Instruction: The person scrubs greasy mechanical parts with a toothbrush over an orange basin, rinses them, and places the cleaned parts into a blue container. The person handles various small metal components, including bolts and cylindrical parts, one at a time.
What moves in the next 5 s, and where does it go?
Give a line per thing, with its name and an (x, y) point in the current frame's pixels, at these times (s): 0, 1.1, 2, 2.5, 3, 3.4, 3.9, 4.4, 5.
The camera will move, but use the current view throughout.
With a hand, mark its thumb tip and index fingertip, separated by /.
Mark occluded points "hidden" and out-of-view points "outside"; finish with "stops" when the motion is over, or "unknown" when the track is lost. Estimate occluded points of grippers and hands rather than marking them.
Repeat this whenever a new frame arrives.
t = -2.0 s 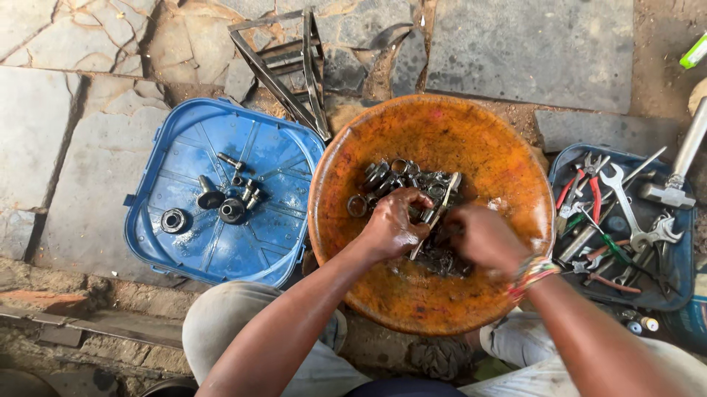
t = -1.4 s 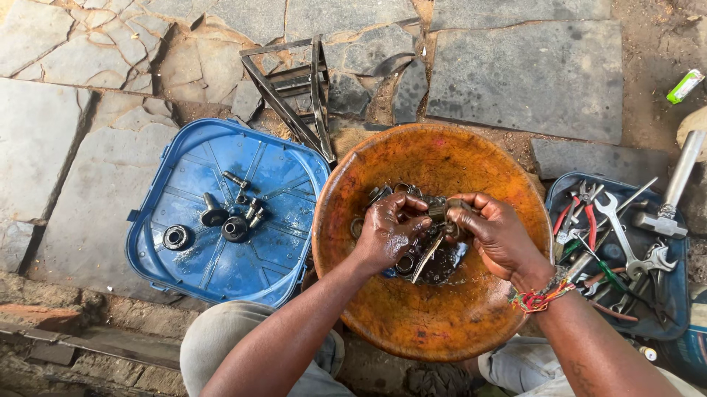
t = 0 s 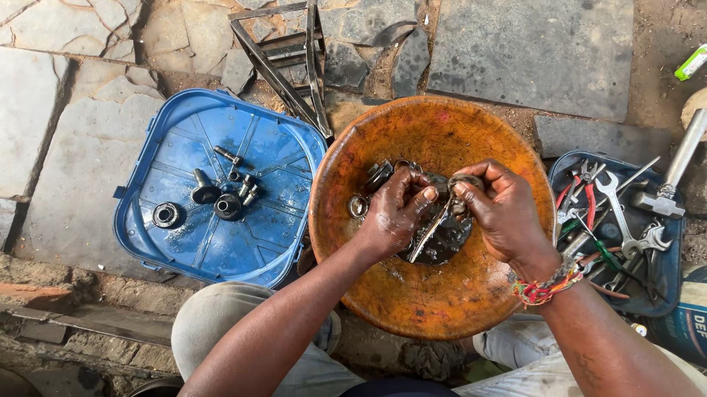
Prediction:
dirty brown rag: (465, 187) (467, 195) (467, 193) (470, 198) (468, 197) (464, 204) (452, 207) (457, 204) (467, 202)
left hand: (431, 193)/(427, 190) (432, 191)/(434, 188) (425, 191)/(428, 204) (433, 192)/(429, 190) (415, 195)/(421, 185) (420, 180)/(423, 209) (416, 181)/(420, 186) (421, 185)/(426, 171) (442, 209)/(444, 186)
right hand: (459, 189)/(459, 178) (459, 181)/(452, 187) (453, 184)/(455, 186) (456, 194)/(456, 181) (454, 196)/(454, 185) (445, 205)/(449, 199) (437, 213)/(446, 192) (439, 211)/(445, 194) (452, 200)/(442, 184)

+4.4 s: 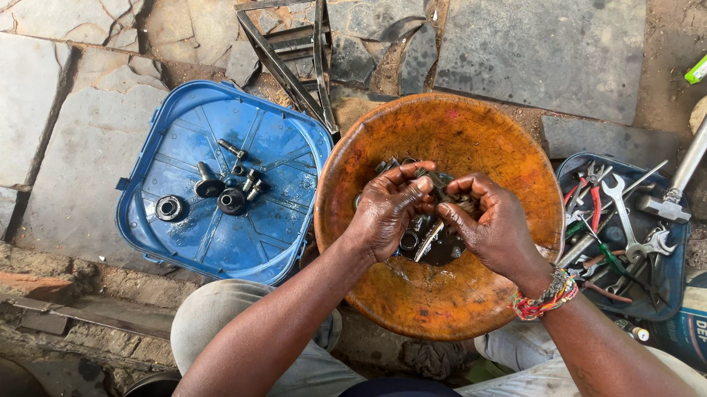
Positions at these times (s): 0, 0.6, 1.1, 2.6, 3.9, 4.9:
dirty brown rag: (462, 204) (472, 202) (479, 200) (475, 203) (469, 205) (440, 249)
small metal part with cylindrical hub: (433, 187) (440, 194) (442, 185) (446, 200) (438, 209) (414, 175)
left hand: (425, 184)/(431, 170) (447, 209)/(449, 185) (427, 184)/(436, 180) (440, 202)/(441, 206) (439, 212)/(436, 213) (420, 184)/(416, 171)
right hand: (443, 210)/(449, 194) (457, 200)/(446, 183) (460, 201)/(454, 185) (453, 205)/(447, 199) (450, 210)/(452, 198) (444, 190)/(450, 173)

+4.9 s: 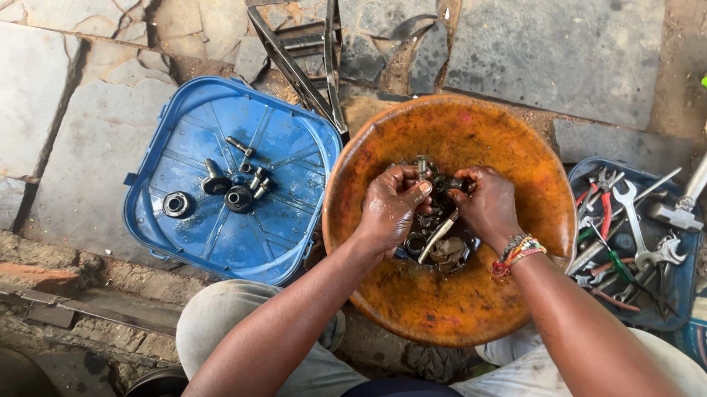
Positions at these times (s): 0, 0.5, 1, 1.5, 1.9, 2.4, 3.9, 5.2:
white toothbrush: (443, 229) (448, 225) (463, 206) (443, 200) (452, 200) (479, 192) (469, 198) (458, 202)
small metal part with cylindrical hub: (423, 176) (417, 175) (410, 172) (429, 206) (431, 194) (437, 195) (432, 207) (435, 211)
left hand: (429, 186)/(426, 172) (423, 186)/(422, 169) (410, 179)/(401, 170) (436, 212)/(437, 201) (428, 197)/(439, 181) (434, 199)/(445, 181) (429, 210)/(443, 187) (431, 211)/(445, 188)
right hand: (452, 192)/(459, 174) (456, 210)/(468, 211) (465, 206)/(460, 183) (446, 209)/(431, 179) (473, 216)/(451, 188) (482, 202)/(475, 194) (475, 202)/(467, 193) (470, 204)/(462, 197)

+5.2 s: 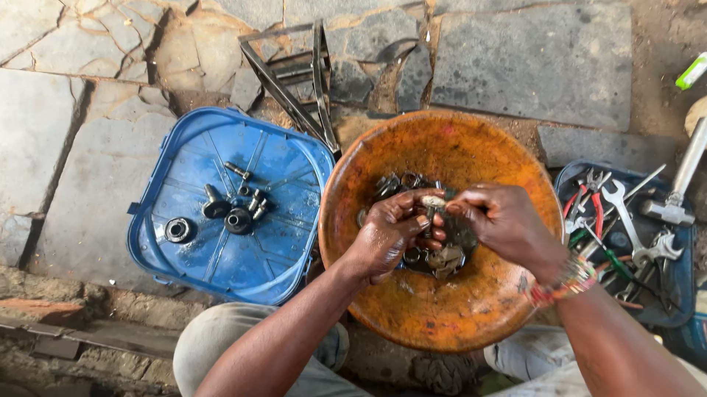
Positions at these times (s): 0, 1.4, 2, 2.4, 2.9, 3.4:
white toothbrush: (446, 205) (444, 209) (447, 219) (451, 200) (450, 209) (450, 229)
right hand: (461, 209)/(453, 203) (457, 212)/(450, 209) (456, 221)/(453, 230) (456, 203)/(451, 204) (452, 214)/(449, 214) (463, 235)/(457, 232)

